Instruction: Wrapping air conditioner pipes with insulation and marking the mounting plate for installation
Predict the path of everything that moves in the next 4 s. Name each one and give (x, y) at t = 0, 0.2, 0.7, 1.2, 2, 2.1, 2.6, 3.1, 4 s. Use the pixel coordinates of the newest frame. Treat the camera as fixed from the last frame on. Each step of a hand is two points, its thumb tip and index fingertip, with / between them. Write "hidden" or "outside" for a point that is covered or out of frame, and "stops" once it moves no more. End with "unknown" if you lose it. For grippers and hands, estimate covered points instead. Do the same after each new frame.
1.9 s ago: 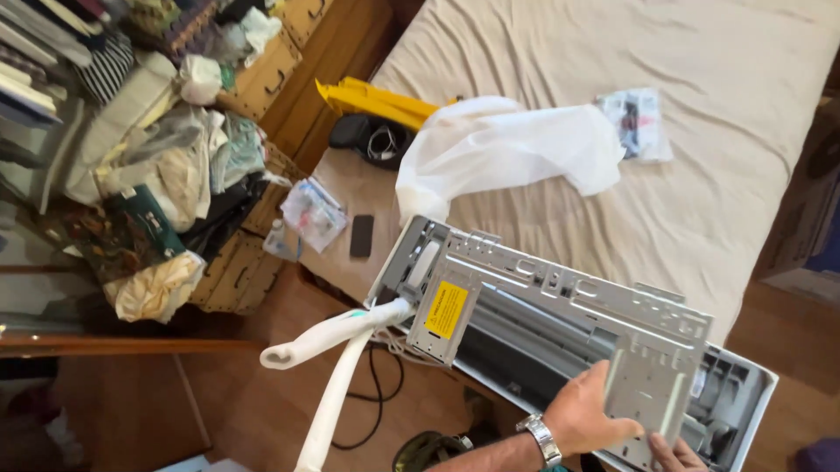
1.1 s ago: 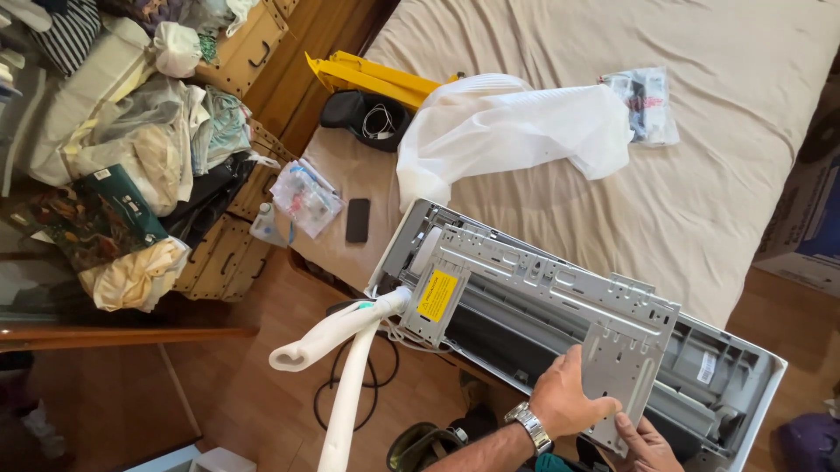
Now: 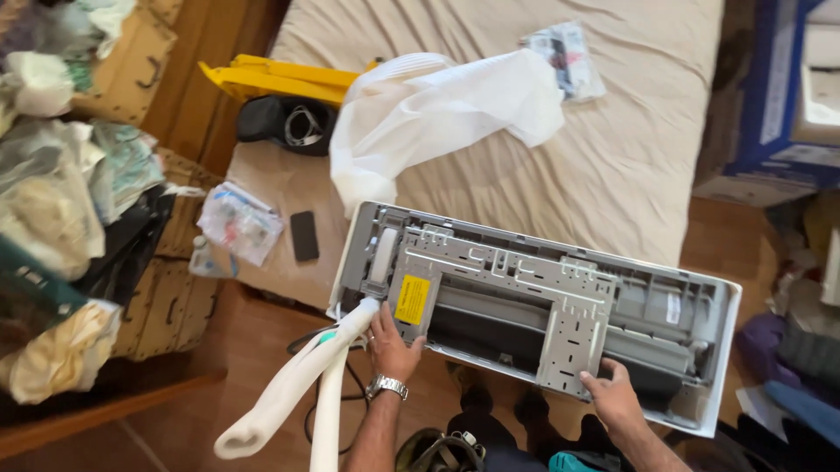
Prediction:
metal mounting plate with yellow label: (499, 274) (518, 278) (502, 270) (525, 275) (528, 275) (527, 275) (506, 270) (511, 272) (514, 273)
left hand: (424, 338)/(384, 301) (432, 334)/(393, 305) (432, 330)/(388, 300) (453, 335)/(413, 301) (442, 338)/(412, 304) (436, 337)/(411, 306) (424, 332)/(397, 300) (432, 334)/(403, 302) (395, 404)/(402, 402)
right hand: (584, 372)/(602, 363) (608, 388)/(619, 368) (584, 370)/(609, 340) (599, 372)/(639, 349) (613, 373)/(635, 351) (616, 370)/(638, 348) (600, 368)/(616, 345) (606, 365)/(625, 343) (616, 390)/(618, 375)

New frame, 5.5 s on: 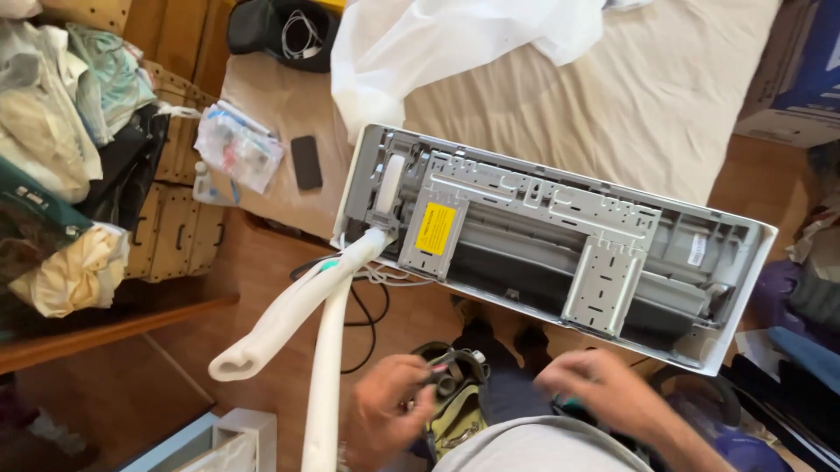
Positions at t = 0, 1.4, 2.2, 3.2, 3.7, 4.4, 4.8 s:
black marker pen: (427, 379) (610, 230) (588, 227) (609, 228) stops
left hand: (430, 389)/(429, 379) (515, 243)/(517, 249) (520, 241)/(520, 242) stops
right hand: (541, 374)/(535, 391) (587, 223)/(593, 225) (574, 219)/(574, 220) (594, 216)/(597, 219) stops

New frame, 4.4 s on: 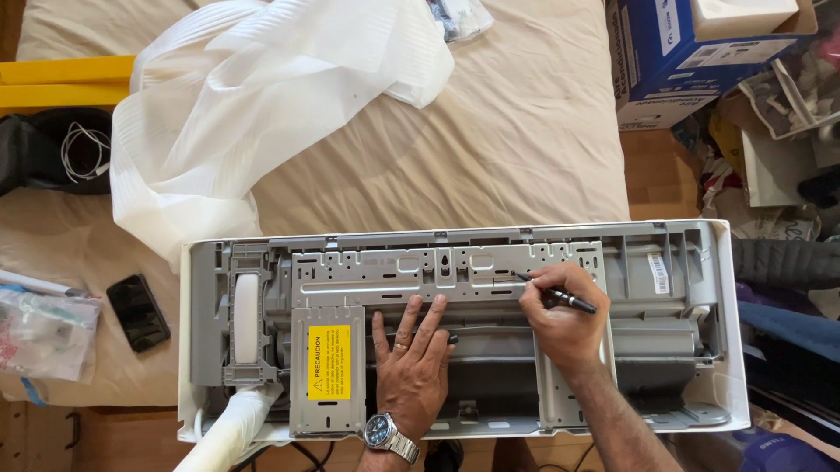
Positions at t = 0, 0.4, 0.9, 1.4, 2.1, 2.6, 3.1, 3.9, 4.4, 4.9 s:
black marker pen: (554, 294) (555, 293) (562, 295) (492, 305) (473, 290) (475, 293) (475, 292) (477, 292) (588, 311) (645, 342)
right hand: (530, 284)/(535, 288) (532, 283)/(536, 288) (539, 285)/(544, 288) (468, 299)/(471, 301) (451, 285)/(453, 292) (452, 288)/(454, 295) (454, 290)/(456, 295) (460, 288)/(461, 295) (559, 293)/(565, 300) (608, 326)/(619, 331)

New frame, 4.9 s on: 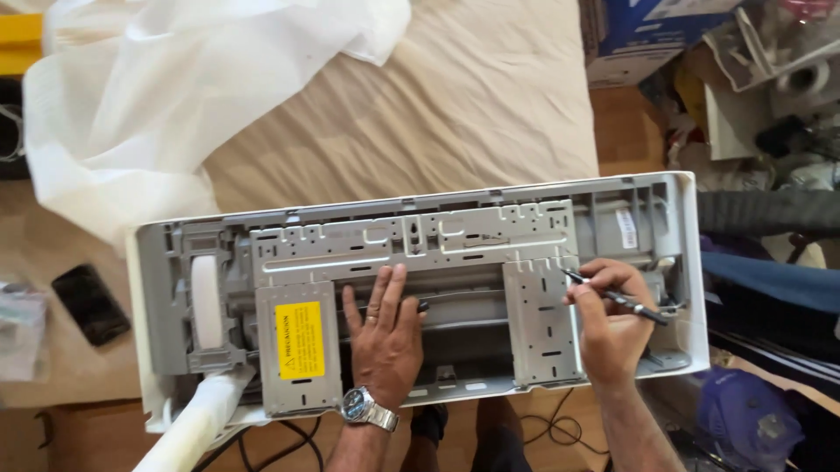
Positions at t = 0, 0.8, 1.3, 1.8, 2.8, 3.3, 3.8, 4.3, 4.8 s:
black marker pen: (614, 296) (578, 308) (586, 340) (586, 330) (594, 331) (600, 331) (593, 383) outside outside
small black marker cap: (423, 307) (424, 307) (424, 308) (423, 307) (424, 306) (423, 308) (417, 314) outside outside
left hand: (420, 310)/(419, 307) (421, 310)/(420, 307) (422, 311)/(421, 308) (422, 311)/(421, 306) (422, 311)/(421, 306) (421, 311)/(420, 306) (415, 318)/(416, 320) outside outside
right hand: (579, 283)/(589, 288) (553, 289)/(559, 297) (561, 325)/(567, 329) (557, 309)/(566, 318) (565, 309)/(577, 317) (574, 308)/(584, 314) (557, 368)/(570, 373) outside outside

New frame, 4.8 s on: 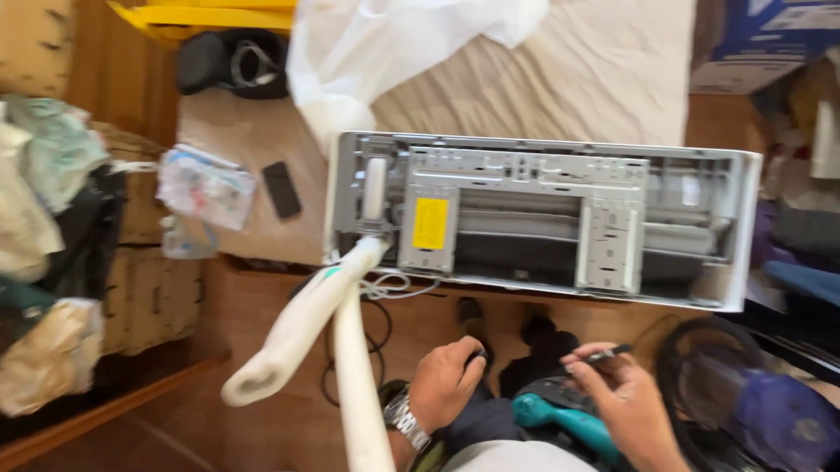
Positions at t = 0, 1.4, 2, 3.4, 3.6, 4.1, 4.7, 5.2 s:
black marker pen: (598, 355) (412, 244) (417, 241) (425, 246) (425, 246) (425, 243) (421, 251) (421, 253)
left hand: (480, 359)/(479, 356) (432, 270)/(388, 257) (436, 268)/(406, 270) (439, 268)/(408, 270) (439, 266)/(407, 269) (435, 263)/(391, 259) (425, 263)/(405, 267) (430, 263)/(407, 268)
right hand: (574, 367)/(574, 360) (398, 247)/(402, 247) (402, 243)/(405, 243) (411, 246)/(415, 245) (411, 248)/(414, 248) (411, 246)/(411, 244) (406, 253)/(409, 253) (405, 254)/(409, 254)

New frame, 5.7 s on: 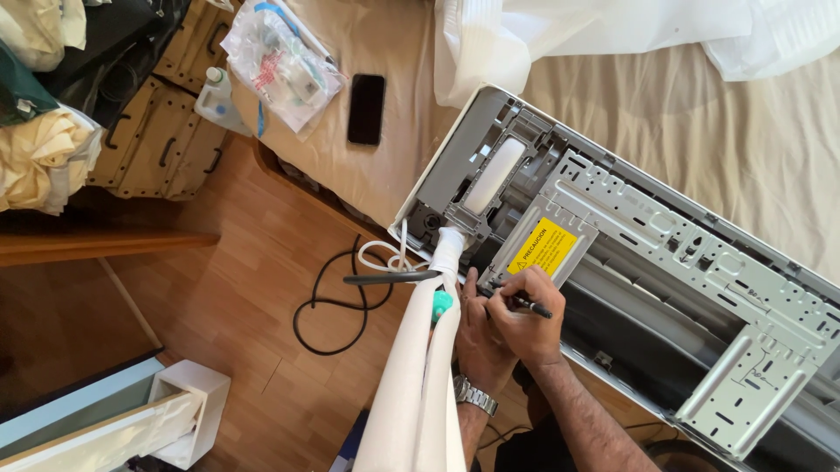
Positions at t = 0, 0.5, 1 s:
black marker pen: (524, 302) (542, 309) (527, 293)

